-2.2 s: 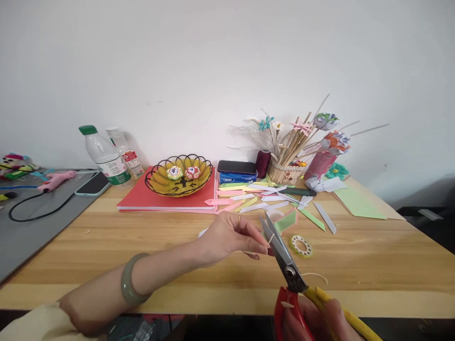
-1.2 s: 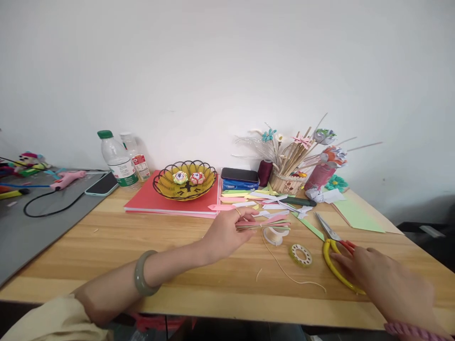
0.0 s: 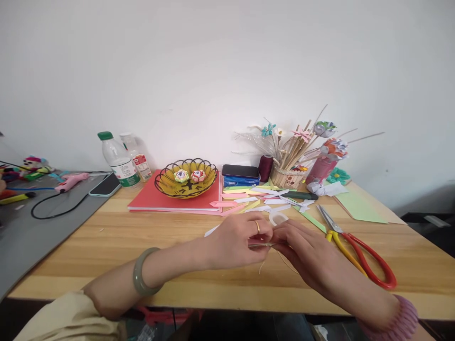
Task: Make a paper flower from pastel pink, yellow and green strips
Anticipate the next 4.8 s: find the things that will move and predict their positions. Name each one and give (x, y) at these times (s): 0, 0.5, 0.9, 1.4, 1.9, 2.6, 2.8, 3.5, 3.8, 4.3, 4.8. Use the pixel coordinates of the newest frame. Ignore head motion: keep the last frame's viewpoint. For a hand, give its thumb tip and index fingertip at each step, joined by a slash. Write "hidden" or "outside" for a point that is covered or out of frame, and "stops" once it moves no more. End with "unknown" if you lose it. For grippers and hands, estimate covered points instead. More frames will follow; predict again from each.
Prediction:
bundle of pastel paper strips (paper flower): (269, 243) (264, 239) (258, 239) (260, 233) (261, 229) (264, 233) (266, 232) (268, 215) (270, 214) (273, 219) (272, 212)
left hand: (265, 244)/(266, 248) (270, 233)/(269, 235) (261, 240)/(253, 244) (265, 235)/(255, 239) (263, 225)/(261, 229) (266, 234)/(261, 228) (269, 236)/(264, 226) (263, 221)/(260, 208) (263, 219)/(259, 207) (260, 227)/(257, 213) (259, 220)/(254, 208)
right hand: (277, 245)/(271, 247) (282, 243)/(269, 242) (275, 247)/(262, 242) (272, 240)/(263, 239) (273, 235)/(266, 226) (273, 232)/(268, 232) (277, 232)/(274, 233) (283, 226)/(277, 212) (284, 229)/(282, 209) (293, 229)/(286, 219) (289, 221)/(283, 209)

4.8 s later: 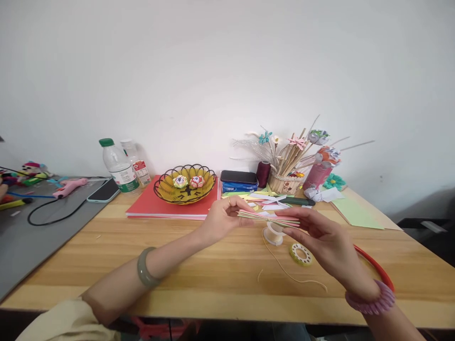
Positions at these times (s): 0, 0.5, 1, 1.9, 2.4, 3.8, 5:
bundle of pastel paper strips (paper flower): (269, 218) (248, 206) (249, 196) (248, 203) (246, 197) (249, 205) (248, 206)
left hand: (257, 226)/(252, 214) (252, 202)/(257, 206) (252, 202)/(251, 210) (249, 193)/(258, 203) (252, 198)/(255, 195) (255, 210)/(255, 202) (251, 214)/(261, 201)
right hand: (286, 228)/(280, 215) (258, 198)/(250, 194) (254, 190)/(248, 186) (257, 191)/(250, 186) (246, 215)/(247, 181) (253, 208)/(250, 199) (254, 208)/(251, 207)

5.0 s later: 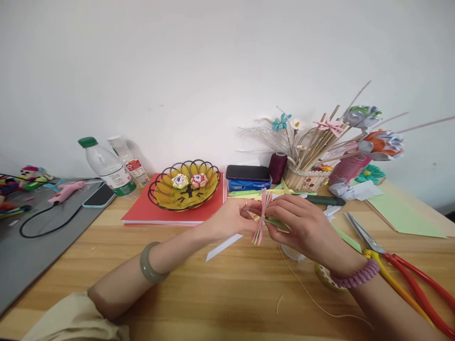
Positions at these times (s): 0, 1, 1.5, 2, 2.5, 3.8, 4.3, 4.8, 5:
bundle of pastel paper strips (paper flower): (262, 219) (259, 216) (259, 218) (254, 213) (256, 214) (259, 200) (271, 224) (259, 217) (257, 212)
left hand: (266, 231)/(278, 210) (260, 231)/(271, 211) (258, 229)/(270, 214) (257, 220)/(259, 207) (265, 222)/(261, 208) (253, 197)/(244, 195) (261, 246)/(273, 228) (265, 222)/(264, 221) (262, 217)/(263, 214)
right hand: (269, 221)/(265, 220) (263, 220)/(262, 215) (266, 222)/(262, 220) (271, 215)/(268, 211) (274, 215)/(274, 216) (280, 201)/(280, 187) (281, 205)/(278, 202) (264, 227)/(258, 196) (259, 236)/(256, 193)

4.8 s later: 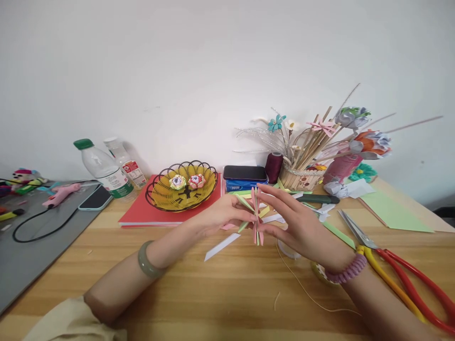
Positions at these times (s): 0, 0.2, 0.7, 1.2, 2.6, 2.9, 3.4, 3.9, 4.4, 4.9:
bundle of pastel paper strips (paper flower): (256, 216) (254, 211) (252, 212) (256, 216) (255, 218) (251, 210) (250, 203) (248, 206) (257, 204) (258, 210)
left hand: (261, 220)/(261, 219) (259, 215)/(260, 213) (257, 217)/(257, 213) (262, 220)/(259, 213) (256, 223)/(257, 219) (255, 213)/(256, 206) (257, 213)/(260, 200) (259, 210)/(258, 208) (261, 213)/(261, 183) (259, 218)/(262, 188)
right hand: (261, 225)/(255, 195) (256, 234)/(253, 192) (261, 224)/(257, 198) (259, 218)/(254, 209) (260, 221)/(258, 218) (262, 216)/(258, 208) (262, 214)/(259, 201) (263, 210)/(260, 208) (269, 208)/(265, 203) (265, 214)/(261, 215)

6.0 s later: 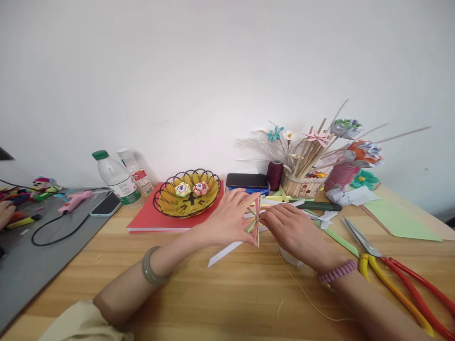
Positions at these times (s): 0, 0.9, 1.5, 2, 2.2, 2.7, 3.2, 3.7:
bundle of pastel paper strips (paper flower): (256, 219) (259, 215) (258, 212) (250, 204) (252, 203) (253, 204) stops
left hand: (259, 250)/(261, 195) (252, 221)/(250, 208) (257, 212)/(252, 197) (255, 208)/(249, 202) (257, 209)/(250, 203) (256, 211)/(251, 204) (255, 207)/(252, 204) (255, 207)/(252, 204)
right hand: (263, 223)/(263, 224) (266, 219)/(264, 219) (264, 218)/(263, 215) (276, 207)/(271, 200) (265, 214)/(259, 209) (261, 220)/(256, 209) (263, 220)/(258, 208) (263, 221)/(259, 207)

